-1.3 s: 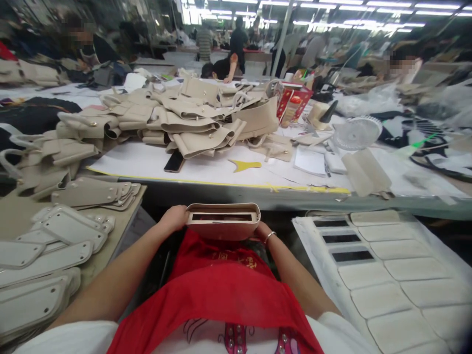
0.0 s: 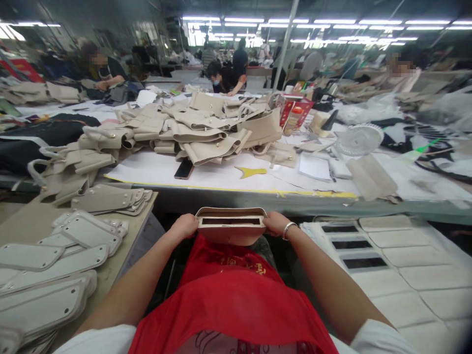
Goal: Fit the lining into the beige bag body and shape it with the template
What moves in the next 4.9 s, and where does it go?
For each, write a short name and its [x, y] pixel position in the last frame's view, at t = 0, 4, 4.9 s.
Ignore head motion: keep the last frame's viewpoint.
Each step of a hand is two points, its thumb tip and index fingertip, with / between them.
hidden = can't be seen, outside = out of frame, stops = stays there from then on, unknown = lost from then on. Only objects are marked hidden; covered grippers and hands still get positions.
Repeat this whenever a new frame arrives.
beige bag body: [231, 227] hidden [240, 223]
cream lining insert: hidden outside [453, 226]
right hand: [265, 223]/[266, 228] outside outside/[469, 251]

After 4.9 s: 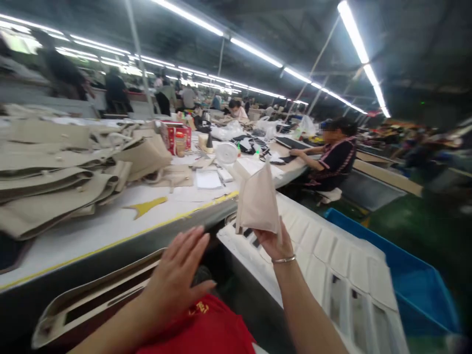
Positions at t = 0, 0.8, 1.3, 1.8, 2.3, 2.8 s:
beige bag body: [100, 300] [100, 300] [101, 314] [105, 307] [100, 314] [98, 313]
cream lining insert: [258, 202] [98, 238] [85, 274] [97, 276] [93, 293] [89, 299]
left hand: [213, 270]/[212, 236] [69, 264]/[91, 243] [73, 287]/[87, 281] unknown
right hand: [276, 218]/[267, 213] [141, 248]/[131, 212] [142, 270]/[123, 237] [135, 281]/[116, 251] [124, 293]/[105, 265] [117, 306]/[104, 277]

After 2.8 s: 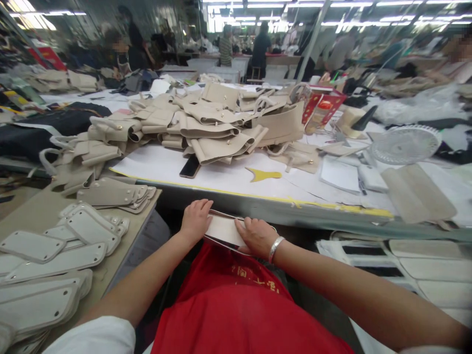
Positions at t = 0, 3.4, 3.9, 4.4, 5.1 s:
beige bag body: [227, 243] [238, 246] [239, 243] [237, 234] [239, 239]
cream lining insert: [226, 230] [237, 234] stops
left hand: [214, 217]/[217, 205] [203, 222]/[195, 231] [203, 222]/[198, 228] [202, 222]/[198, 227] [201, 208]/[200, 225]

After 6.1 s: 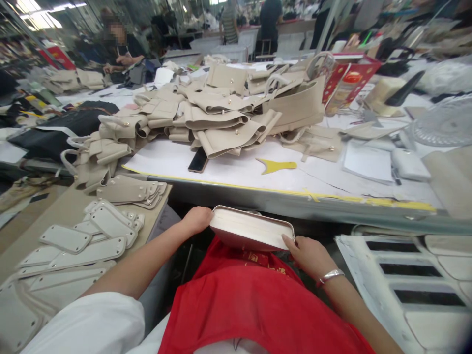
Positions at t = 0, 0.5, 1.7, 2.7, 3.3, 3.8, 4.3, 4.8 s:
left hand: [213, 215]/[210, 221] [212, 216]/[210, 223] [211, 210]/[213, 221] [214, 215]/[212, 221] [216, 213]/[212, 216] [219, 215]/[211, 214] [271, 246]/[278, 234] [276, 254]/[281, 241]
right hand: [286, 236]/[293, 252] [291, 240]/[295, 248] [295, 247]/[296, 247] [293, 244]/[295, 246] [293, 241]/[296, 246] [291, 237]/[296, 247] [294, 237]/[297, 246] [293, 231]/[293, 243]

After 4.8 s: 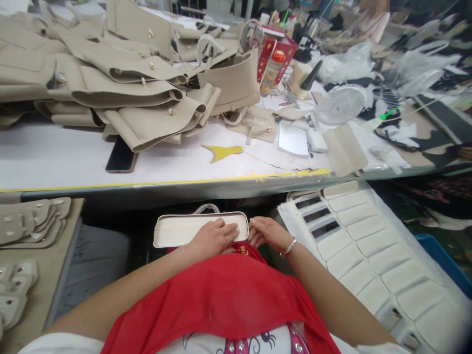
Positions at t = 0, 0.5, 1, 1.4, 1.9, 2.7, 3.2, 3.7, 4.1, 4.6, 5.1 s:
beige bag body: [201, 233] [201, 232] [213, 238] [211, 241] [209, 237] [205, 238] [208, 248] [209, 244] [202, 243] [203, 241] [200, 238]
cream lining insert: [199, 229] [199, 229] [212, 234] [210, 232] [208, 230] [205, 231] [208, 235] [209, 235] [203, 235] [203, 233] [199, 232]
left hand: [236, 250]/[239, 234] [236, 245]/[239, 233] [243, 255]/[246, 222] [158, 223]/[157, 225] [160, 228]/[153, 234] [181, 220]/[184, 204] [209, 221]/[216, 220] [208, 225]/[216, 224] [187, 226]/[197, 224] [157, 229]/[173, 223] [205, 250]/[209, 242]
right hand: [247, 221]/[249, 232] [239, 226]/[249, 230] [247, 223]/[255, 235] [242, 226]/[254, 237] [240, 224]/[249, 235] [241, 220]/[242, 208] [236, 222]/[233, 220] [225, 219]/[229, 218] [206, 222]/[211, 216] [182, 223]/[187, 218] [230, 245]/[228, 239]

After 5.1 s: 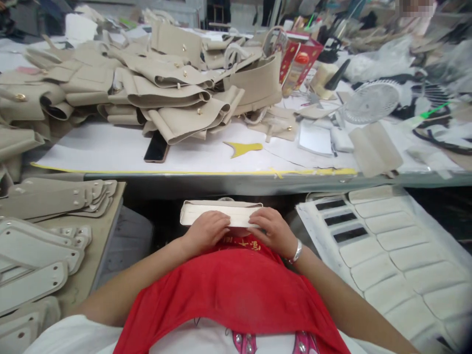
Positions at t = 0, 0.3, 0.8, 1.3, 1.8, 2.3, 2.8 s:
left hand: [226, 229]/[230, 223] [226, 233]/[231, 230] [228, 232]/[233, 229] [228, 226]/[226, 228] [228, 228]/[227, 228] [230, 226]/[232, 216] [243, 226]/[239, 225]
right hand: [250, 226]/[248, 222] [253, 235]/[249, 232] [253, 233]/[248, 231] [250, 225]/[251, 226] [251, 231]/[249, 230] [250, 228]/[249, 228] [252, 227]/[257, 220]

